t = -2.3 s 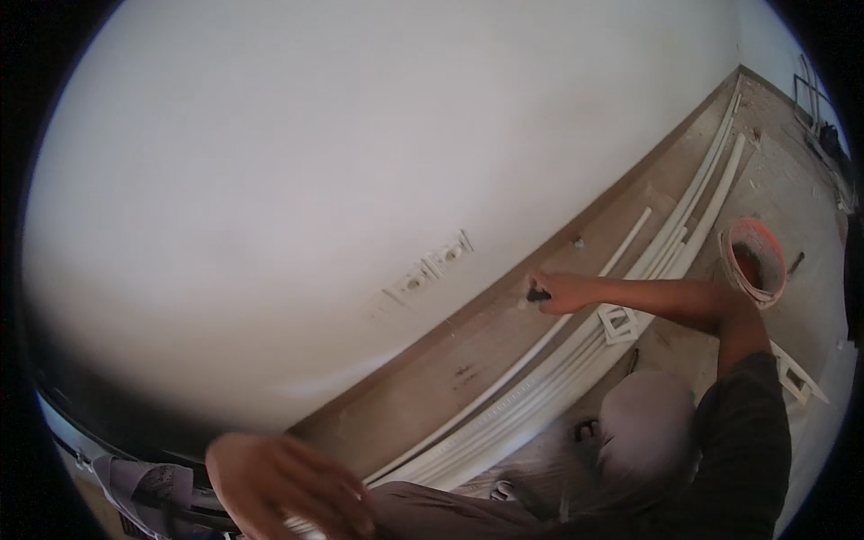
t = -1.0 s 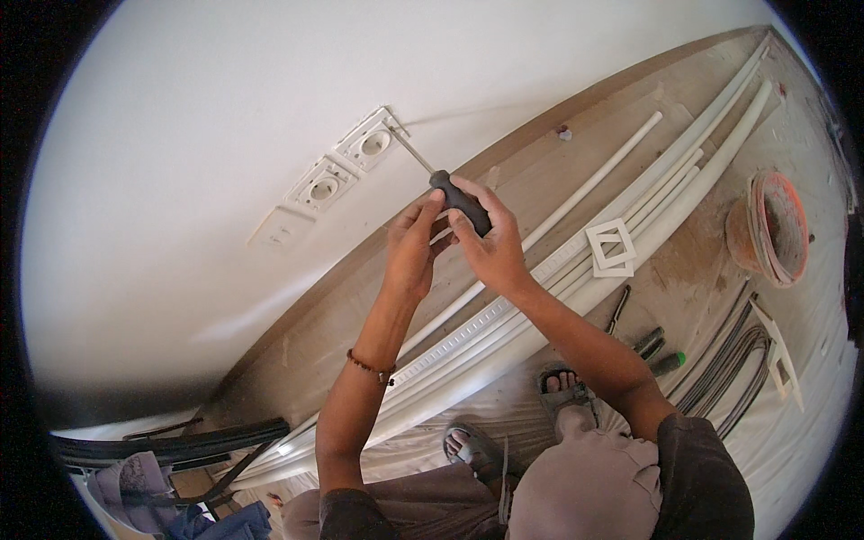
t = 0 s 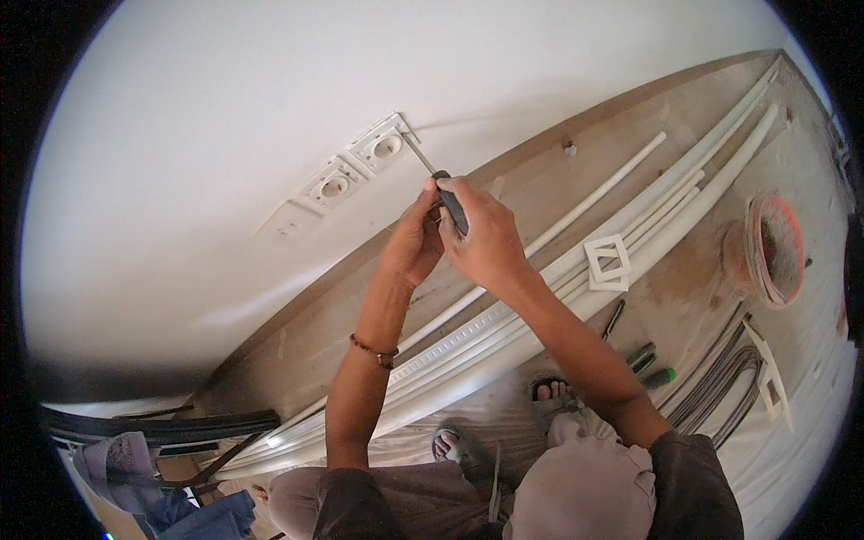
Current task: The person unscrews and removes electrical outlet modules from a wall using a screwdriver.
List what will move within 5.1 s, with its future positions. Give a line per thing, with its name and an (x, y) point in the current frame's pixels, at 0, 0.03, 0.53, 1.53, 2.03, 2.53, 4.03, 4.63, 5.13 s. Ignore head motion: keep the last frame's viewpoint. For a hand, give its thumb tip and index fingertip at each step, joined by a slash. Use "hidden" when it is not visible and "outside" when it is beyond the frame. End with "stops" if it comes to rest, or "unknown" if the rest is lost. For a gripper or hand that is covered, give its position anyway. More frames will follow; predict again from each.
black-handled screwdriver: (441, 181) (440, 179) (439, 186) (440, 183) (463, 177) (456, 178) (447, 184) (416, 200) (412, 200)
left hand: (428, 179)/(455, 187) (429, 178)/(454, 188) (429, 186)/(451, 201) (460, 176)/(467, 195) (455, 176)/(474, 169) (448, 172)/(469, 177) (445, 186)/(464, 197) (419, 208)/(435, 215) (414, 203)/(426, 216)
right hand: (443, 208)/(450, 182) (448, 205)/(453, 182) (441, 223)/(454, 203) (452, 226)/(464, 203) (484, 306)/(523, 263) (486, 197)/(485, 194) (464, 229)/(470, 203) (438, 250)/(437, 224) (430, 241)/(438, 222)

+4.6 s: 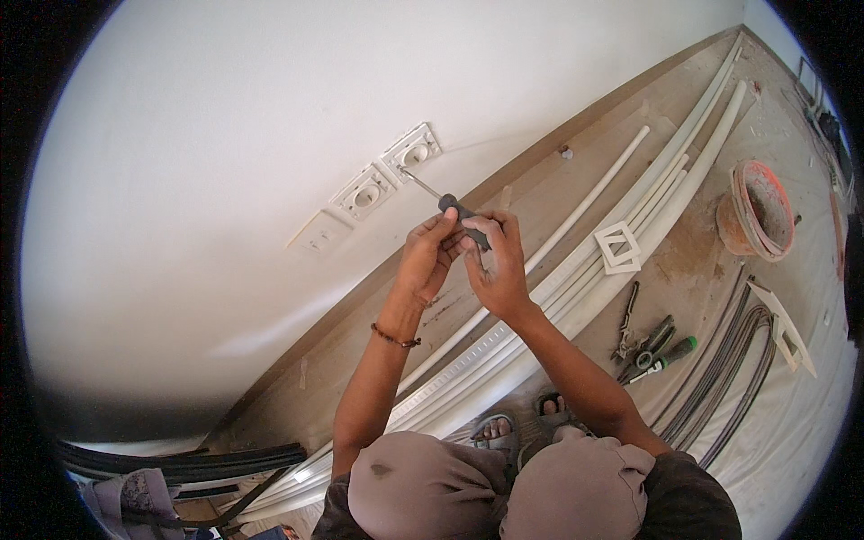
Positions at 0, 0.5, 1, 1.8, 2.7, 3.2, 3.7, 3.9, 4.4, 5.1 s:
black-handled screwdriver: (447, 202) (443, 203) (442, 203) (445, 204) (436, 207) (428, 218) (424, 219) (424, 220) (412, 233) (418, 226)
left hand: (450, 210)/(464, 216) (445, 206)/(455, 219) (439, 200)/(461, 207) (443, 205)/(461, 202) (437, 211)/(459, 211) (426, 227)/(448, 220) (420, 226)/(443, 220) (420, 227)/(442, 222) (413, 227)/(430, 243) (410, 228)/(436, 224)
right hand: (472, 246)/(471, 220) (465, 237)/(469, 220) (463, 251)/(466, 221) (466, 245)/(471, 216) (460, 255)/(456, 219) (455, 264)/(453, 228) (450, 263)/(448, 229) (448, 265)/(449, 230) (425, 268)/(432, 246) (433, 271)/(434, 235)

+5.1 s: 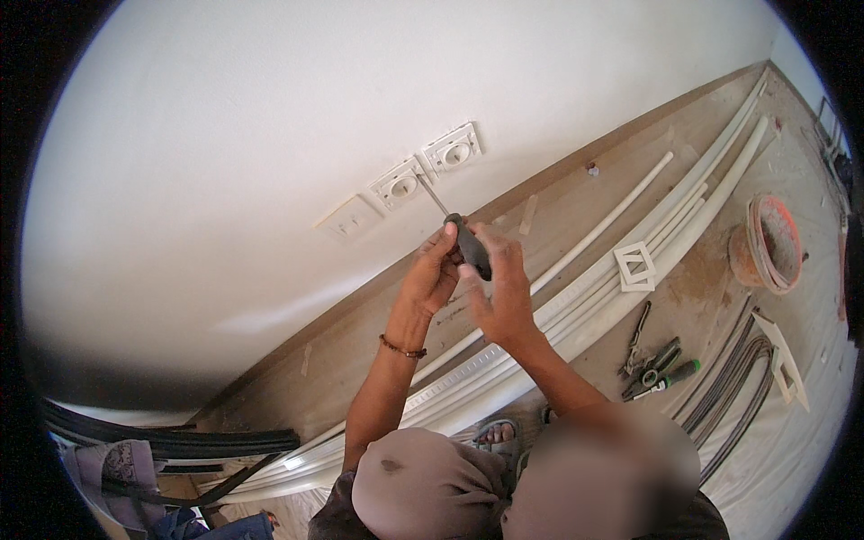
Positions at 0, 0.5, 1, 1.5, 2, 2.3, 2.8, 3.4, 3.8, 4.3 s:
black-handled screwdriver: (454, 221) (456, 220) (457, 221) (457, 221) (438, 240) (428, 241) (428, 239) (427, 233) stops
left hand: (445, 222)/(469, 222) (449, 222)/(471, 218) (448, 225)/(471, 224) (447, 222)/(472, 223) (439, 246)/(457, 249) (427, 247)/(447, 248) (429, 243)/(442, 251) (428, 233)/(434, 250) (427, 229)/(436, 244) (416, 235)/(441, 231)
right hand: (466, 267)/(472, 232) (476, 267)/(478, 230) (476, 269)/(479, 234) (474, 271)/(478, 234) (467, 298)/(449, 277) (456, 297)/(438, 275) (450, 290)/(442, 261) (447, 270)/(456, 244) (443, 275)/(444, 252) (441, 289)/(436, 253)

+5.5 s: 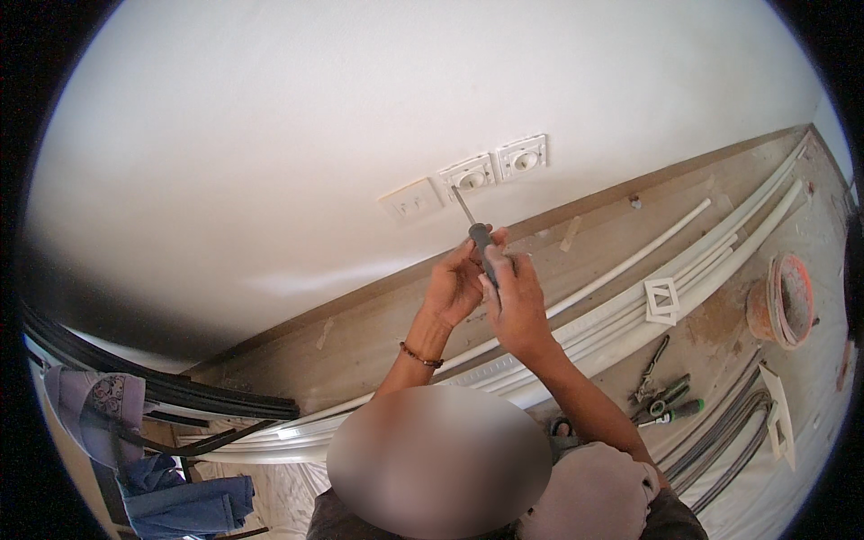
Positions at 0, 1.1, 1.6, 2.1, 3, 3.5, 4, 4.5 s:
black-handled screwdriver: (479, 234) (481, 229) (480, 231) (481, 231) (577, 255) (538, 218) (529, 215) (530, 214)
left hand: (469, 233)/(489, 233) (470, 226)/(500, 227) (469, 228)/(498, 228) (474, 235)/(496, 231) (456, 161)/(467, 190) (446, 163)/(463, 192) (450, 164)/(460, 199) (455, 163)/(463, 196)
right hand: (488, 285)/(489, 252) (490, 284)/(496, 243) (490, 283)/(489, 245) (494, 283)/(490, 250) (602, 279)/(605, 270) (548, 247)/(565, 237) (537, 243)/(552, 232) (542, 239)/(557, 231)

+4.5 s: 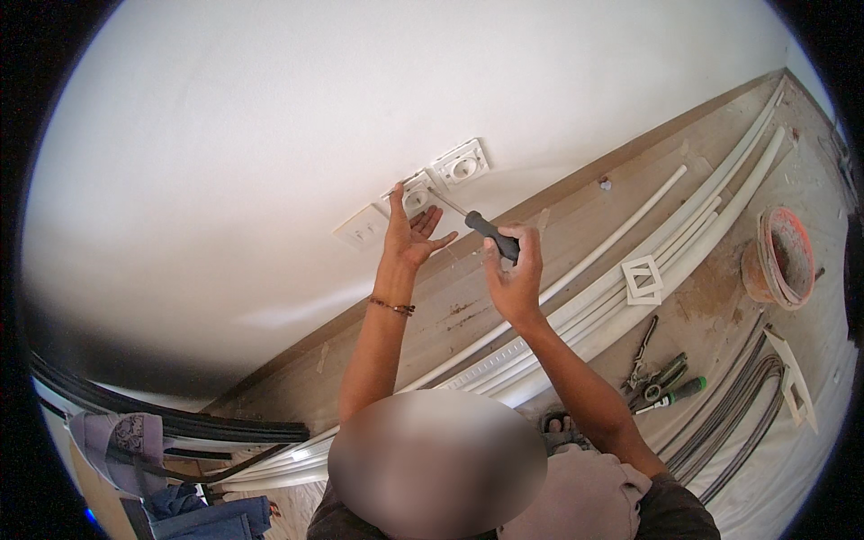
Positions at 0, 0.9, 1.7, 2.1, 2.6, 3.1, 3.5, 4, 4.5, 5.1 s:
black-handled screwdriver: (474, 220) (479, 217) (470, 221) (471, 221) (467, 223) (462, 222) (463, 223) (464, 228) (481, 264) (488, 268)
white round-socket outlet module: (413, 197) (413, 198) (413, 196) (414, 196) (413, 197) (420, 194) (416, 196) (421, 198) (422, 214) (427, 221)
left hand: (400, 183)/(422, 210) (401, 186)/(424, 209) (398, 184)/(424, 204) (400, 185)/(424, 207) (397, 183)/(425, 202) (403, 181)/(432, 197) (399, 181)/(425, 193) (402, 186)/(429, 190) (416, 215)/(442, 214) (421, 216)/(442, 217)
right hand: (491, 243)/(504, 232) (501, 233)/(512, 227) (487, 249)/(496, 234) (489, 244)/(498, 232) (487, 254)/(493, 235) (476, 266)/(468, 241) (476, 262)/(473, 237) (481, 271)/(479, 245) (494, 304)/(496, 286) (499, 305)/(505, 289)

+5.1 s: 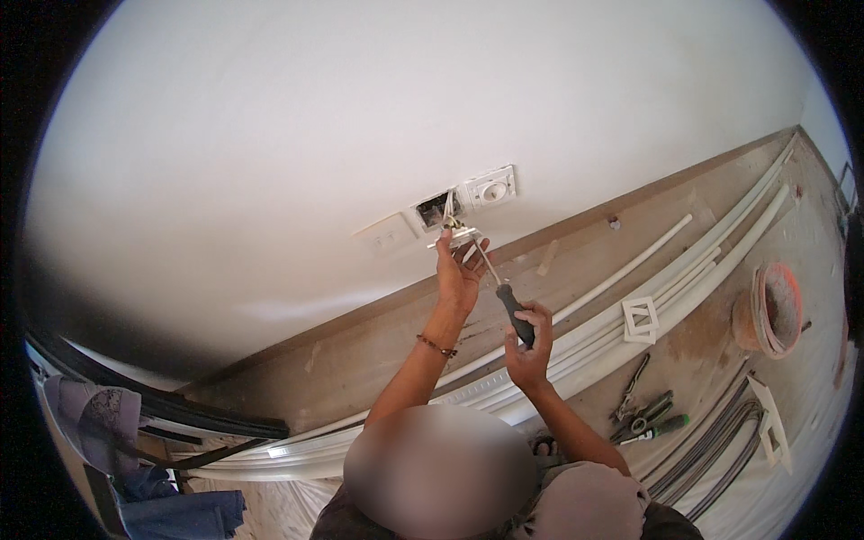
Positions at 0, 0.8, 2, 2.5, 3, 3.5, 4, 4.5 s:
black-handled screwdriver: (504, 292) (562, 281) (546, 231) (544, 229) stops
left hand: (443, 231)/(461, 235) (435, 242)/(450, 237) (545, 249)/(557, 256) (544, 246)/(554, 250) (544, 247)/(553, 251) (542, 236)/(552, 248) (538, 233)/(554, 241) (535, 234)/(555, 238)
right hand: (509, 329)/(518, 313) (579, 308)/(585, 295) (559, 261)/(565, 247) (557, 258)/(564, 244) (557, 257)/(563, 243) (560, 253)/(564, 242) (561, 263)/(565, 242) (554, 266)/(560, 238)

